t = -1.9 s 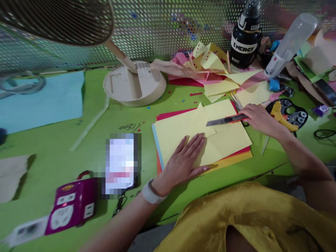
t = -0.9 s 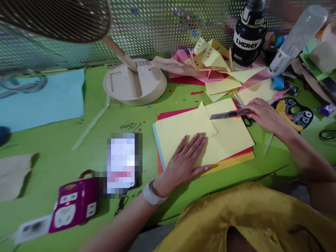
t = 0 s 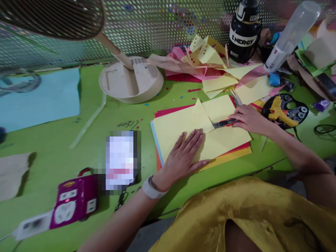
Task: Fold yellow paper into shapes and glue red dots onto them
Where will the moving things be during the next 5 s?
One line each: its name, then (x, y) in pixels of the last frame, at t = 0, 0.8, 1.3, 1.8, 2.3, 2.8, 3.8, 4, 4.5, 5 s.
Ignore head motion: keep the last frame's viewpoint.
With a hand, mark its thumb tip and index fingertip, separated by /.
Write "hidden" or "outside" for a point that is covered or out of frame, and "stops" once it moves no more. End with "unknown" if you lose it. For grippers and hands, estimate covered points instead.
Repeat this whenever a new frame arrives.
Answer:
left hand: (209, 162)/(204, 134) (209, 162)/(205, 134) (209, 156)/(204, 130) (209, 155)/(200, 129) (209, 155)/(200, 129) (209, 155)/(200, 129) (208, 156)/(200, 128) (204, 156)/(196, 128) stops
right hand: (233, 124)/(226, 119) (236, 123)/(229, 122) (233, 122)/(227, 119) (232, 121)/(226, 118) (232, 122)/(225, 119) (231, 124)/(225, 121) (231, 125)/(224, 120) (232, 121)/(225, 118) (228, 125)/(221, 121) (228, 126)/(221, 124)

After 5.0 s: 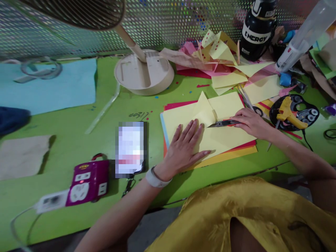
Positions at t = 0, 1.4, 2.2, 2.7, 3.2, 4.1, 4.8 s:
utility knife: (227, 123) (227, 122) (224, 126) (220, 129) (218, 132) (212, 135) (209, 141)
left hand: (208, 152)/(203, 125) (205, 151)/(201, 124) (205, 150)/(201, 123) (206, 150)/(201, 123) (197, 140)/(201, 124) (190, 136)/(198, 125) (194, 136)/(199, 124)
right hand: (235, 124)/(227, 121) (235, 123)/(226, 118) (234, 126)/(227, 122) (231, 129)/(224, 124) (231, 131)/(224, 126) (228, 134)/(221, 129) (227, 137)/(219, 131)

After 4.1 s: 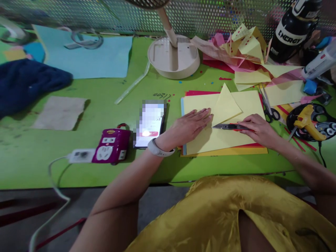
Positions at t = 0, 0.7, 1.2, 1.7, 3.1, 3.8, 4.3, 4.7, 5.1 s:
utility knife: (232, 127) (228, 131) (267, 97) stops
folded yellow paper triangle: (226, 107) (226, 107) (226, 107) (227, 107) (222, 111) (235, 122) (247, 123) (244, 121) (239, 107)
yellow paper strip: hidden hidden (203, 111) (202, 109) (187, 84) (232, 70) (246, 78) stops
left hand: (204, 125)/(213, 117) (208, 126)/(214, 116) (212, 125)/(205, 116) (212, 123)/(205, 118) (178, 84)/(171, 87) (224, 68)/(215, 71) (231, 67)/(225, 72) (236, 115)/(233, 114) (225, 112)/(228, 118)
right hand: (241, 131)/(234, 125) (240, 133)/(233, 127) (271, 103)/(268, 97) (246, 101)/(245, 95) (216, 95)/(222, 81) (245, 104)/(251, 105) (259, 109)/(264, 108) (263, 104)/(266, 104) (251, 112)/(243, 112)

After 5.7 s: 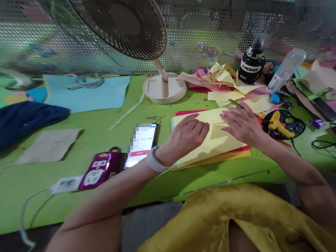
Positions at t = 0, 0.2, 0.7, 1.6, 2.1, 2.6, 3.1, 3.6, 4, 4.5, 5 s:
folded yellow paper triangle: (215, 118) (215, 122) (214, 135) (212, 134) (212, 133) (212, 132) (217, 131) (219, 131) (214, 130) (211, 130) (215, 130)
left hand: (202, 126)/(206, 129) (205, 131)/(213, 130) (207, 143)/(208, 143) (203, 139)/(200, 144) (191, 141)/(187, 146) (201, 147)/(205, 138) (211, 137)/(208, 139) (209, 137)/(207, 140) (208, 136)/(207, 138) (202, 137)/(199, 140) (221, 158)/(218, 132)
right hand: (228, 123)/(221, 121) (223, 128)/(215, 128) (222, 139)/(219, 139) (218, 138)/(221, 139) (226, 136)/(229, 138) (227, 134)/(230, 137) (228, 135)/(231, 136) (236, 134)/(239, 135) (220, 136)/(224, 137) (216, 136)/(220, 138) (218, 135)/(220, 138)

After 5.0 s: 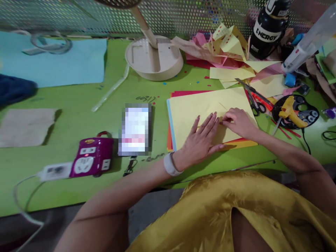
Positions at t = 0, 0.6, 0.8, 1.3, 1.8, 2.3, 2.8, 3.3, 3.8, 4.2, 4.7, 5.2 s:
right hand: (221, 121)/(223, 124) (220, 121)/(223, 124) (219, 122)/(223, 124) (233, 121)/(236, 123) (239, 121)/(243, 123) (243, 119)/(246, 121) (214, 142)/(216, 122) (216, 142)/(218, 121) (219, 142)/(220, 120) (217, 142)/(218, 121) (217, 143)/(218, 121) (234, 138)/(236, 115)

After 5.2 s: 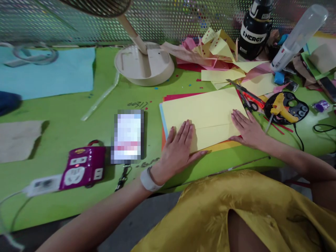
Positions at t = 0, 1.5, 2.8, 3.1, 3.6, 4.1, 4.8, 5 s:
folded yellow paper triangle: (212, 121) (223, 120) (204, 122) (211, 122) (211, 122) (210, 119) (215, 120) (215, 119)
left hand: (206, 153)/(195, 123) (218, 129)/(202, 132) (187, 125)/(185, 129) (203, 130)/(204, 127) (200, 128)/(204, 127) (201, 123)/(200, 126) (215, 140)/(214, 119) (219, 143)/(215, 118)
right hand: (229, 137)/(229, 115) (236, 122)/(245, 123) (224, 121)/(222, 123) (225, 123)/(222, 125) (224, 123)/(220, 125) (219, 121)/(220, 122) stops

